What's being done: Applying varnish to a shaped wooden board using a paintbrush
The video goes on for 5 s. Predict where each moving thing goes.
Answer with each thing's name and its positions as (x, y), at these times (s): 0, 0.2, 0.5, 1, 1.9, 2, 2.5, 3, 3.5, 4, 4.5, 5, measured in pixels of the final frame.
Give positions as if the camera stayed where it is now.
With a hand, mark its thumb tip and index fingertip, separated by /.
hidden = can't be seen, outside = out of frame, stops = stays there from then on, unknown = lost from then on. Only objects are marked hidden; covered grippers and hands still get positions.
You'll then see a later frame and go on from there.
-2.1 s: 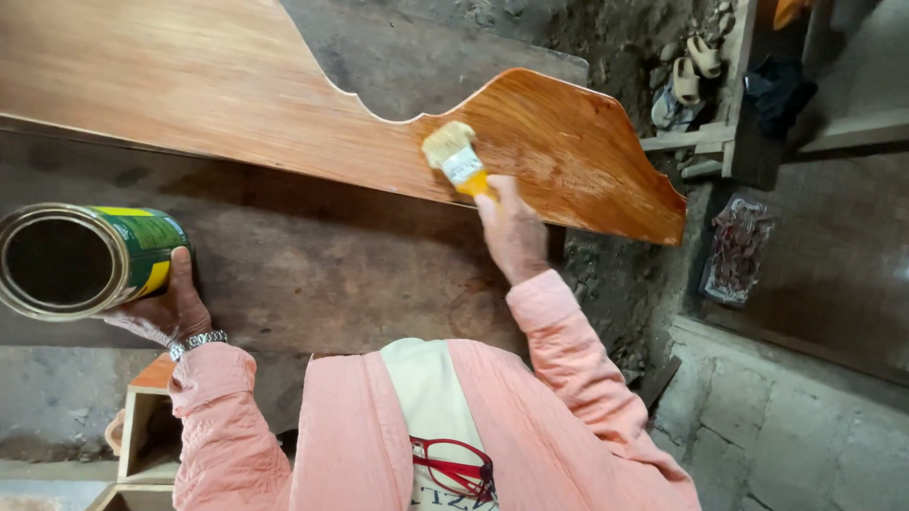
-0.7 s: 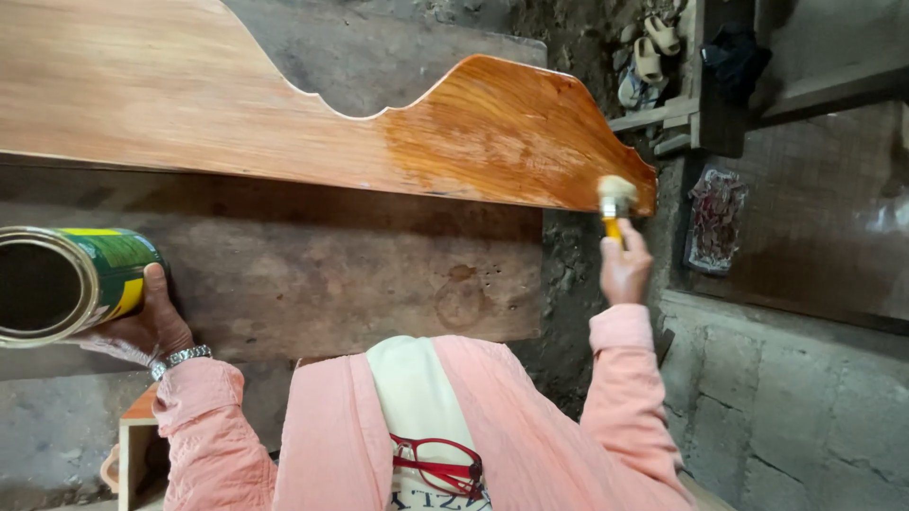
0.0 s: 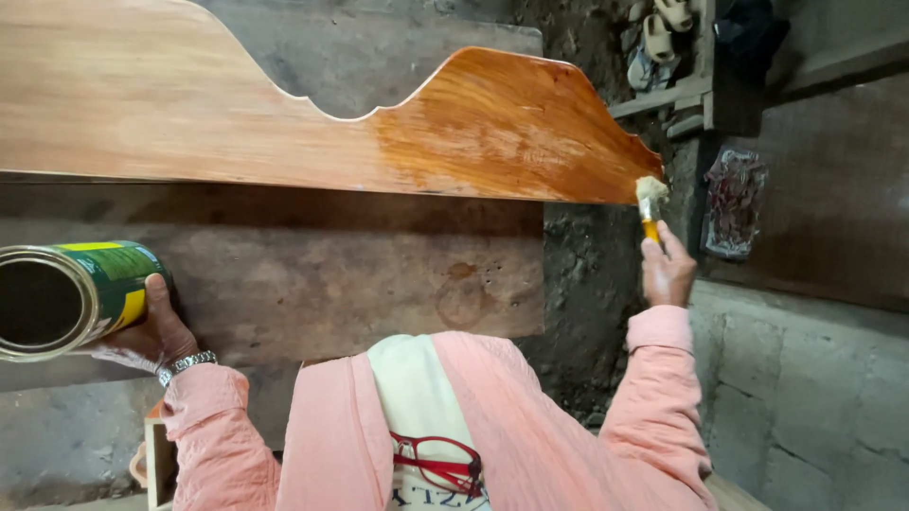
yellow-handled paintbrush: (649, 210) (609, 214) (648, 200) (622, 208) (673, 219) (665, 216) (654, 217) (668, 190) (683, 196) (669, 178) (673, 188) (619, 197)
right hand: (645, 243)/(657, 225) (619, 245)/(628, 224) (646, 234)/(656, 216) (636, 237)/(637, 221) (672, 245)/(667, 253) (666, 250)/(668, 251) (661, 245)/(667, 259) (669, 221)/(674, 219) (685, 227)/(691, 217) (670, 208)/(673, 205) (672, 216)/(679, 218) (631, 234)/(639, 219)

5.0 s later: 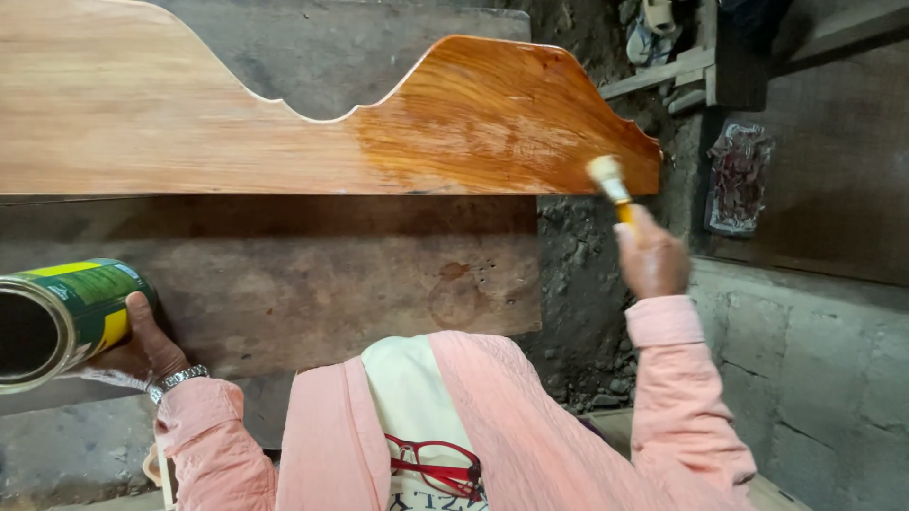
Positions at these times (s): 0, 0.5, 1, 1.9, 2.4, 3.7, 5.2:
yellow-handled paintbrush: (614, 187) (570, 159) (587, 135) (573, 129) (509, 151) (539, 118) (459, 146)
left hand: (134, 296)/(51, 344) (135, 296)/(46, 346) (138, 294)/(49, 342) (142, 294)/(64, 337) (143, 291)/(60, 334) (146, 294)/(57, 338) (144, 298)/(69, 331)
right hand: (627, 226)/(635, 209) (587, 196)/(596, 183) (598, 169)/(604, 159) (584, 157)/(591, 146) (536, 178)/(546, 158) (551, 157)/(561, 139) (498, 171)/(502, 175)

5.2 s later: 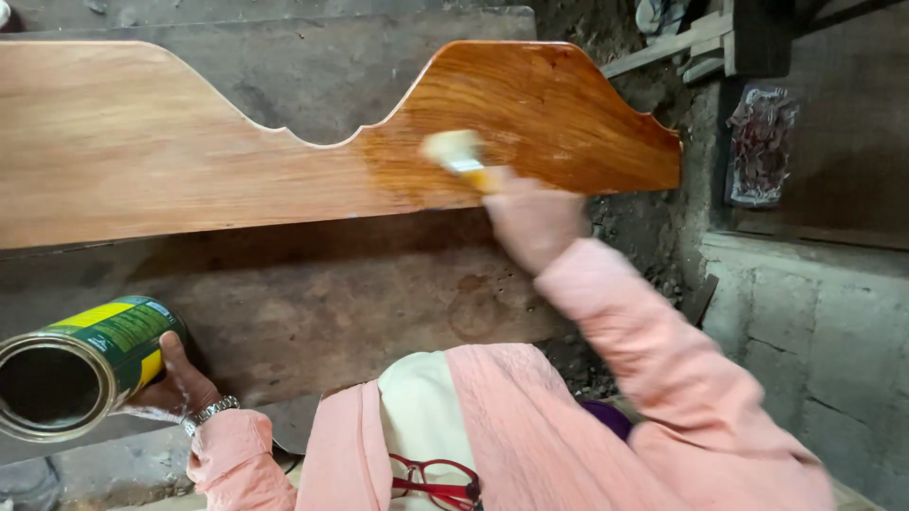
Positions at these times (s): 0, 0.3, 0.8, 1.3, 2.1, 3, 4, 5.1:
yellow-handled paintbrush: (463, 162) (679, 154) (596, 136) (575, 149) (579, 140) (530, 143) (505, 194) (609, 200)
right hand: (505, 186)/(509, 188) (692, 182)/(695, 181) (609, 160)/(630, 176) (594, 168)/(619, 183) (596, 169)/(616, 174) (545, 167)/(568, 170) (529, 223)/(534, 194) (603, 240)/(613, 236)

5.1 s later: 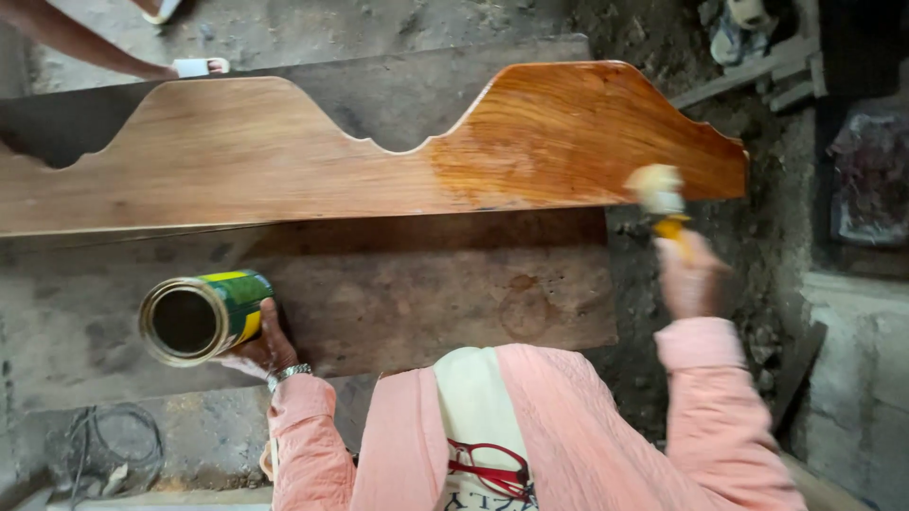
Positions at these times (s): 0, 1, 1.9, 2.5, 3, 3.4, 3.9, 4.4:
yellow-handled paintbrush: (663, 206) (581, 221) (572, 191) (558, 209) (545, 213) (542, 158) (547, 154) (514, 137)
left hand: (268, 300)/(202, 334) (269, 298)/(208, 318) (272, 278)/(218, 314) (267, 281)/(213, 320) (272, 290)/(214, 323) (271, 298)/(213, 328) (273, 297)/(213, 332) (277, 298)/(219, 327)
right hand: (658, 245)/(669, 242) (590, 258)/(596, 228) (579, 227)/(579, 198) (568, 247)/(568, 217) (556, 250)/(558, 225) (555, 194)/(547, 174) (567, 186)/(558, 180) (545, 174)/(523, 163)

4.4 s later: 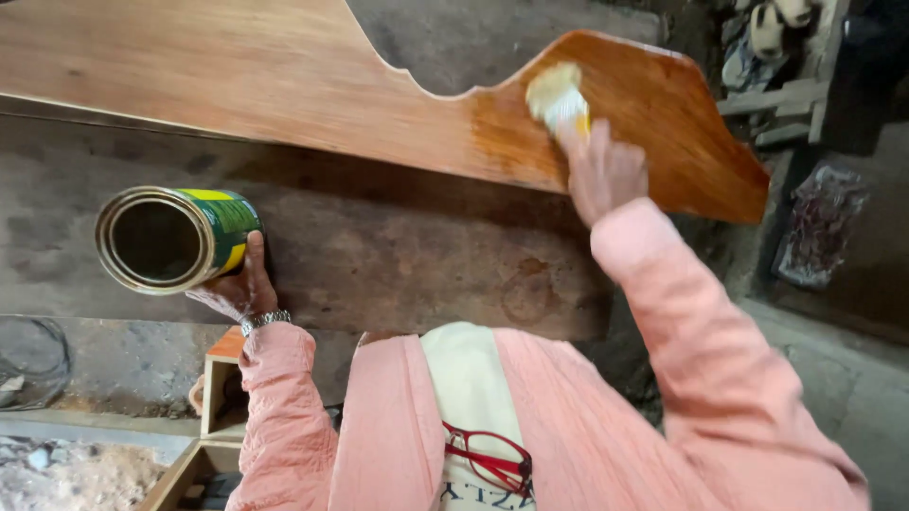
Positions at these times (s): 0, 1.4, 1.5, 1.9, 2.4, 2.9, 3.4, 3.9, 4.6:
yellow-handled paintbrush: (565, 109) (534, 210) (508, 196) (521, 167) (845, 245) (501, 139) (723, 203) (756, 116) (689, 146)
right hand: (587, 157)/(566, 140) (545, 248)/(537, 213) (530, 234)/(520, 200) (542, 191)/(539, 185) (849, 302)/(838, 297) (529, 152)/(540, 159) (745, 219)/(745, 225) (779, 143)/(778, 156) (705, 159)/(720, 172)

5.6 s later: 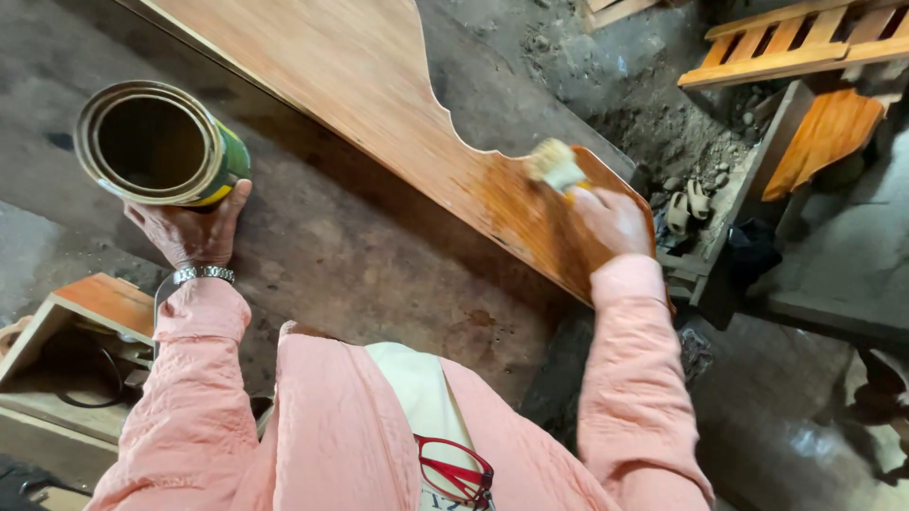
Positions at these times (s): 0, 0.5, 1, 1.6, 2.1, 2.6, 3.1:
yellow-handled paintbrush: (564, 175) (693, 366) (530, 168) (667, 279) (591, 214) (549, 238) (718, 349)
left hand: (245, 185)/(145, 168) (243, 183)/(141, 172) (242, 184)/(127, 171) (244, 191)/(122, 175) (243, 190)/(119, 173) (244, 182)/(136, 168) (247, 183)/(125, 170)
right hand: (574, 194)/(580, 217) (696, 368)/(703, 393) (548, 192)/(556, 217) (660, 302)/(663, 310) (601, 248)/(605, 243) (561, 254)/(568, 274) (715, 361)/(710, 386)

